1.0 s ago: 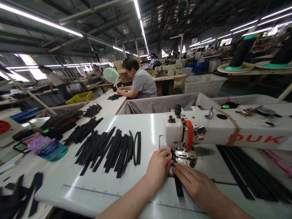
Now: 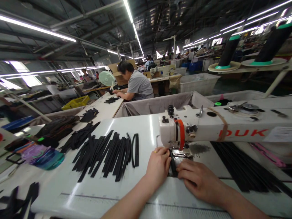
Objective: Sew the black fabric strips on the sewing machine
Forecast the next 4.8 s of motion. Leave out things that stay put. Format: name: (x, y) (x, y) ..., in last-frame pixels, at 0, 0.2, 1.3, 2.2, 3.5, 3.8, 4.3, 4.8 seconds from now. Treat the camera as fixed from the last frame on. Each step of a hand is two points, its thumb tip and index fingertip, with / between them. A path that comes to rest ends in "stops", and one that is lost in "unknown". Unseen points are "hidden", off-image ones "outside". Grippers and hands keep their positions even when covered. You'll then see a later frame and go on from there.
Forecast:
black fabric strip: (172, 161) (171, 154) hidden hidden (178, 186) (179, 187) (174, 168) (171, 155)
left hand: (169, 158)/(173, 157) (171, 158)/(173, 159) (170, 159)/(173, 155) (157, 138)/(158, 139) (169, 161)/(174, 162) (169, 160)/(175, 161) (170, 161)/(175, 160) (169, 163)/(174, 162)
right hand: (184, 175)/(179, 180) (184, 172)/(175, 172) (181, 164)/(172, 158) (183, 164)/(173, 159) (179, 170)/(173, 163) (180, 169)/(172, 163) (182, 178)/(179, 183) (181, 168)/(173, 165)

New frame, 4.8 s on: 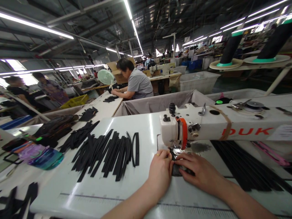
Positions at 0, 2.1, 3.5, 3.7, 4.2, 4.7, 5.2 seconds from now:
black fabric strip: (172, 154) (144, 152) stops
black fabric strip: hidden (193, 167) (176, 174) (176, 174) (175, 165) (172, 153) hidden
left hand: (170, 162)/(175, 161) (191, 167)/(186, 156) (170, 160)/(175, 161) (169, 159)/(175, 159) (170, 159)/(175, 160) stops
right hand: (182, 168)/(174, 164) (196, 166)/(194, 164) (186, 178)/(172, 171) (187, 177)/(172, 171) (187, 175)/(178, 176) (186, 164)/(174, 161) (185, 161)/(174, 157)

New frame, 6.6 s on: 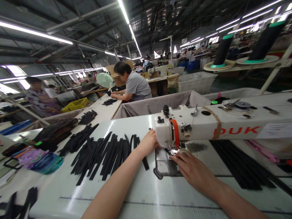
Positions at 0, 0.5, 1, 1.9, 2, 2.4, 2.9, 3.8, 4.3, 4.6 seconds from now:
black fabric strip: hidden (176, 186) (174, 187) (176, 189) (177, 189) (173, 171) (170, 155) (168, 152) stops
left hand: (159, 141)/(161, 142) (165, 161)/(167, 153) (169, 162)/(174, 165) (169, 162)/(175, 162) (169, 161)/(174, 162) (168, 159)/(173, 159) (168, 161)/(172, 160) (169, 160)/(171, 163) (168, 160)/(171, 165) (168, 159)/(170, 165)
right hand: (181, 163)/(171, 157) (178, 172)/(170, 164) (178, 175)/(171, 169) (178, 172)/(172, 169) (178, 171)/(172, 168) (180, 173)/(173, 174) (178, 173)/(172, 170) (178, 168)/(171, 162) stops

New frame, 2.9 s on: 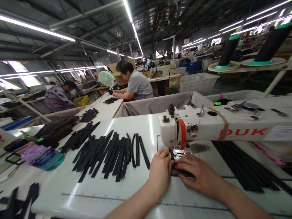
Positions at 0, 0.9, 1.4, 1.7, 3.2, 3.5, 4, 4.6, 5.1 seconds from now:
black fabric strip: (172, 155) (171, 152) (171, 152) (172, 152) (184, 187) (173, 175) (175, 174) (177, 174) (173, 161)
left hand: (171, 161)/(175, 161) (171, 161)/(174, 163) (170, 160)/(173, 165) (171, 159)/(172, 165) (177, 161)/(174, 160) (166, 157)/(163, 144) (171, 161)/(174, 162) (170, 160)/(173, 162) (169, 157)/(174, 160)
right hand: (181, 174)/(175, 170) (181, 168)/(174, 162) stops

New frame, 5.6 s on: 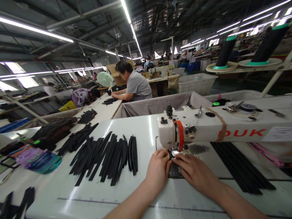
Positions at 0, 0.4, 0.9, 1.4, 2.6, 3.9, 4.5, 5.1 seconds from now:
black fabric strip: (170, 154) hidden hidden hidden (173, 191) (176, 188) (175, 181) (171, 162)
left hand: (169, 160)/(173, 161) (169, 161)/(174, 159) (169, 160)/(173, 157) (169, 161)/(173, 157) (169, 169)/(172, 167) (171, 165)/(175, 165) (170, 163)/(174, 161) (169, 163)/(174, 162)
right hand: (181, 165)/(172, 161) (181, 164)/(171, 159) (182, 164)/(171, 158) (182, 164)/(172, 159) (178, 173)/(172, 168) (177, 167)/(169, 162) (181, 168)/(173, 167) (182, 173)/(174, 177)

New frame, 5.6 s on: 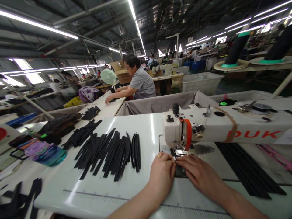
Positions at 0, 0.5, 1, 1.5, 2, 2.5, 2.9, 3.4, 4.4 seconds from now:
black fabric strip: (173, 152) (173, 152) (172, 152) (174, 152) (156, 147) (141, 152) stops
black fabric strip: hidden hidden hidden hidden (226, 151) (199, 186) (187, 180) (179, 178) (179, 175)
left hand: (173, 164)/(177, 167) (173, 160)/(176, 163) (174, 160)/(177, 163) (172, 160)/(176, 163) (161, 154)/(161, 145) (181, 159)/(178, 157) (173, 155)/(171, 158) (172, 161)/(176, 162) (171, 157)/(176, 158)
right hand: (187, 167)/(176, 164) (187, 166)/(176, 162) (187, 166)/(176, 161) (187, 168)/(176, 163) (227, 151)/(225, 151) (186, 173)/(182, 167) (189, 170)/(179, 170) (189, 178)/(173, 168) (190, 178)/(174, 170)

